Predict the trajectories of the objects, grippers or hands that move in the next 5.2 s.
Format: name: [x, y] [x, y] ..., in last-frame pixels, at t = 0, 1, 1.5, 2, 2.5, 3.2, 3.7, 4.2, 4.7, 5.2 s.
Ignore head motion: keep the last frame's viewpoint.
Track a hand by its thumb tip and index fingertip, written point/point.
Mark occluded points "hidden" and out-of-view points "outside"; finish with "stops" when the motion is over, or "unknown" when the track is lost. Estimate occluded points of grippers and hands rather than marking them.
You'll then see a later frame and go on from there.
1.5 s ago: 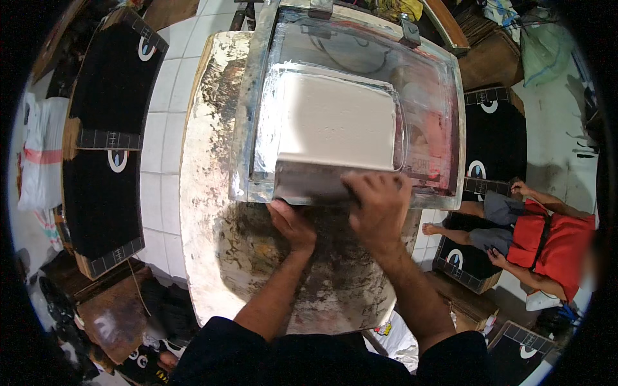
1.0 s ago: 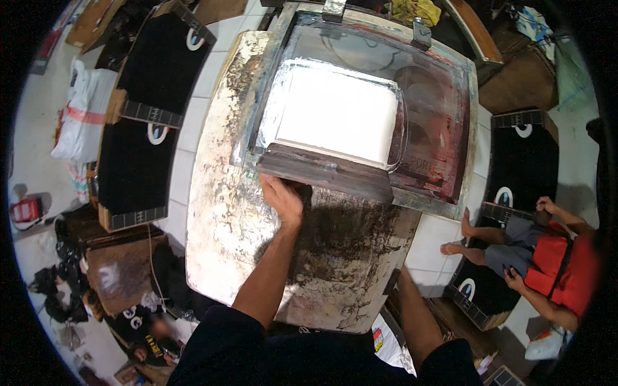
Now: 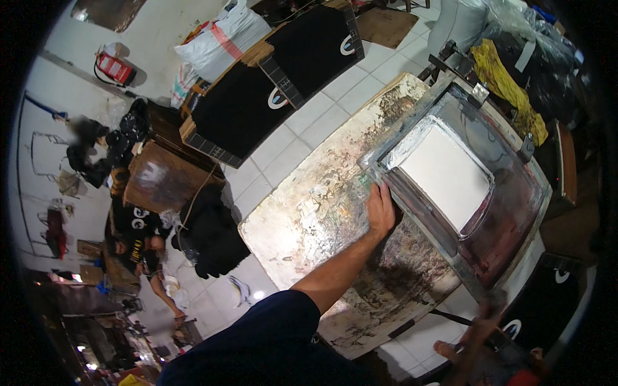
hinged screen-printing frame: [459, 183] [456, 159] stops
stack of boards with black shirts: [314, 46] [314, 46] [314, 46] [314, 46] [314, 46] [314, 46] [322, 47] [323, 54] [339, 42] [353, 42]
black support rod: [452, 317] [456, 269] hidden hidden hidden hidden hidden hidden hidden hidden
left hand: [384, 184]/[382, 191] [295, 262]/[304, 242] [188, 182]/[191, 188] [242, 123]/[247, 130] [289, 69]/[290, 75] [321, 99]/[324, 105] [275, 83]/[251, 78] [281, 82]/[254, 76] [268, 88]/[247, 74] [294, 57]/[294, 75]
right hand: [488, 301]/[503, 290] [413, 289]/[426, 298] [408, 271]/[411, 281] [379, 156]/[388, 157] [361, 48]/[366, 56] [361, 19]/[352, 13] [367, 16]/[358, 10] [368, 16]/[358, 18] [381, 7]/[377, 8] [395, 13]/[389, 13]

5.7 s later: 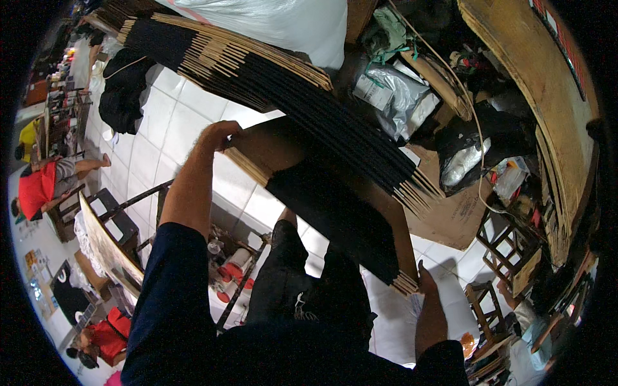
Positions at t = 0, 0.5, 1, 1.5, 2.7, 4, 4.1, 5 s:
stack of boards with black shirts: [323, 220] [319, 220] [355, 246] [381, 280] [252, 243] [171, 171] [169, 177] [165, 185]
left hand: [241, 135]/[238, 137] [234, 146]/[228, 151] [234, 244]/[231, 238] [296, 325]/[292, 323] [333, 328]/[339, 323] [230, 249]/[231, 240] [227, 257]/[230, 249] [207, 241]/[213, 244]
right hand: [418, 261]/[408, 270] [406, 270]/[407, 270] [461, 243]/[462, 243] [476, 213]/[478, 210] [168, 164]/[172, 153] [111, 152]/[118, 144] [107, 149]/[117, 146] [217, 95]/[227, 97]

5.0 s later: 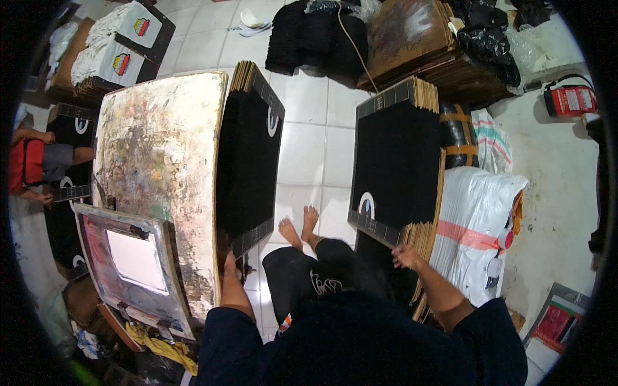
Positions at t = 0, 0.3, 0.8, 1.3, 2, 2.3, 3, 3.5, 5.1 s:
stack of boards with black shirts: [247, 159] [250, 166] [216, 159] stops
stack of boards with black shirts: [391, 164] [391, 164] [391, 164] [395, 158] [377, 154] [349, 153] [348, 138] [341, 24] [303, 130]
left hand: [235, 249]/[231, 250] [241, 251]/[231, 254] [229, 252]/[225, 254] [233, 162]/[231, 153] [362, 69]/[340, 70] [365, 41]/[345, 55] [341, 61]/[336, 59] outside [303, 256]/[305, 259]
right hand: [394, 250]/[392, 254] [382, 238]/[382, 242] [387, 259]/[389, 263] [401, 251]/[398, 251] [392, 257]/[376, 260] [348, 258]/[335, 257] [352, 261]/[345, 266] [449, 128]/[444, 136] [308, 31]/[307, 34]

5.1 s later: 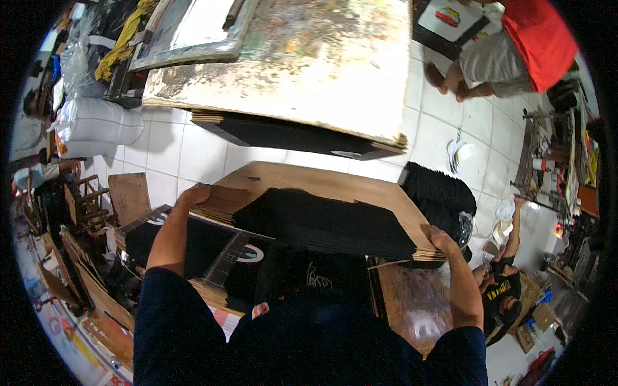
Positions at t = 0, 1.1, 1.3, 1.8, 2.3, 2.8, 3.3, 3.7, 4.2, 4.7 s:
wooden squeegee: [235, 12] [235, 12] [235, 12] [235, 12] [235, 12] outside hidden hidden hidden hidden
hinged screen-printing frame: [193, 27] [193, 27] [193, 27] [193, 27] [193, 27] outside outside outside outside outside
stack of boards with black shirts: [319, 217] [288, 168] [290, 142] stops
board with black eye-print shirt: hidden hidden hidden hidden hidden hidden hidden hidden [299, 147] [253, 163]
left hand: [206, 193]/[204, 193] [245, 210]/[243, 214] [321, 213]/[323, 216] [363, 190]/[365, 194] [265, 99]/[265, 100] [190, 68]/[205, 61] outside [328, 170]/[330, 178] [371, 168]/[365, 177] [330, 190]/[328, 195]
right hand: [429, 230]/[428, 227] [393, 178]/[390, 181] [422, 159]/[420, 158] [452, 70]/[449, 69] outside outside unknown

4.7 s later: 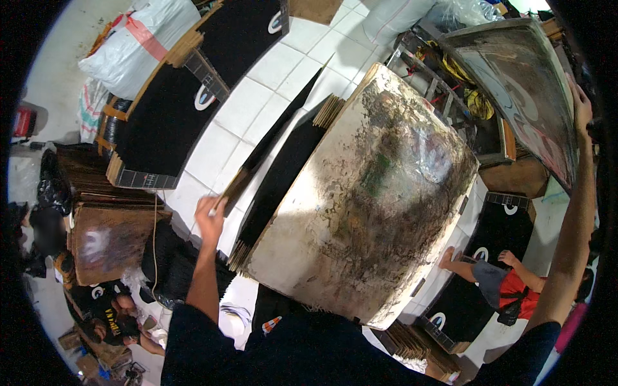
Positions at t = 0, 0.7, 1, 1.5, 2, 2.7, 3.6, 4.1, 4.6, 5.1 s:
wooden squeegee: hidden [533, 70] [530, 83] [540, 113] hidden hidden [453, 175] [419, 180] [414, 187] [436, 137]
hinged screen-printing frame: [521, 92] [510, 103] [512, 111] [510, 119] [513, 122] [509, 132] [462, 159] [435, 160] stops
board with black eye-print shirt: [270, 140] [339, 182] [344, 173] [352, 181] [365, 209] [361, 210] [369, 206] stops
left hand: [223, 200]/[219, 197] [394, 326]/[405, 318] [352, 279]/[354, 265] [216, 222]/[221, 241] [251, 233]/[242, 238] [263, 247]/[244, 234] [375, 121]/[394, 129] [369, 192]/[359, 150] [368, 192]/[360, 150] [367, 194]/[363, 153]
right hand: [568, 82]/[568, 74] [536, 85]/[548, 84] [534, 95]/[547, 95] [536, 107]/[551, 112] [542, 100]/[553, 110] [552, 85]/[563, 94] [445, 172]/[464, 174] [413, 182]/[423, 175] [415, 193]/[421, 182] [436, 147]/[443, 138]

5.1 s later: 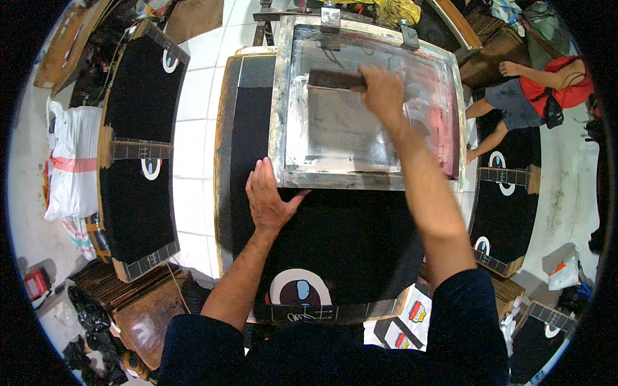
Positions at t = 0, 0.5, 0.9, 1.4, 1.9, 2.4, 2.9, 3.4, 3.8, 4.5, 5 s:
wooden squeegee: [355, 81] [353, 70] [355, 149] [354, 123] [362, 158] [361, 147] [359, 71] [361, 173] hidden hidden hidden
hinged screen-printing frame: [367, 106] [365, 109] [368, 110] [366, 121] [369, 117] [368, 117] [363, 113] [373, 120] [443, 66] outside [454, 3]
board with black eye-print shirt: hidden hidden hidden hidden hidden hidden hidden hidden hidden [237, 200] [204, 189]
left hand: [305, 192]/[268, 160] [304, 191]/[267, 160] [303, 190]/[266, 158] [301, 189]/[264, 158] [305, 184]/[261, 150] [303, 187]/[261, 161] [302, 189]/[259, 163] [306, 183]/[266, 155] [246, 130]/[191, 100] [237, 277]/[235, 271] [189, 261]/[188, 257]
right hand: [360, 93]/[362, 79] [365, 79]/[362, 64] [366, 156]/[363, 137] [366, 135]/[366, 117] [368, 167]/[364, 154] [371, 155]/[372, 139] [353, 81]/[362, 65] [369, 178]/[370, 164] [432, 25]/[473, 24] unknown

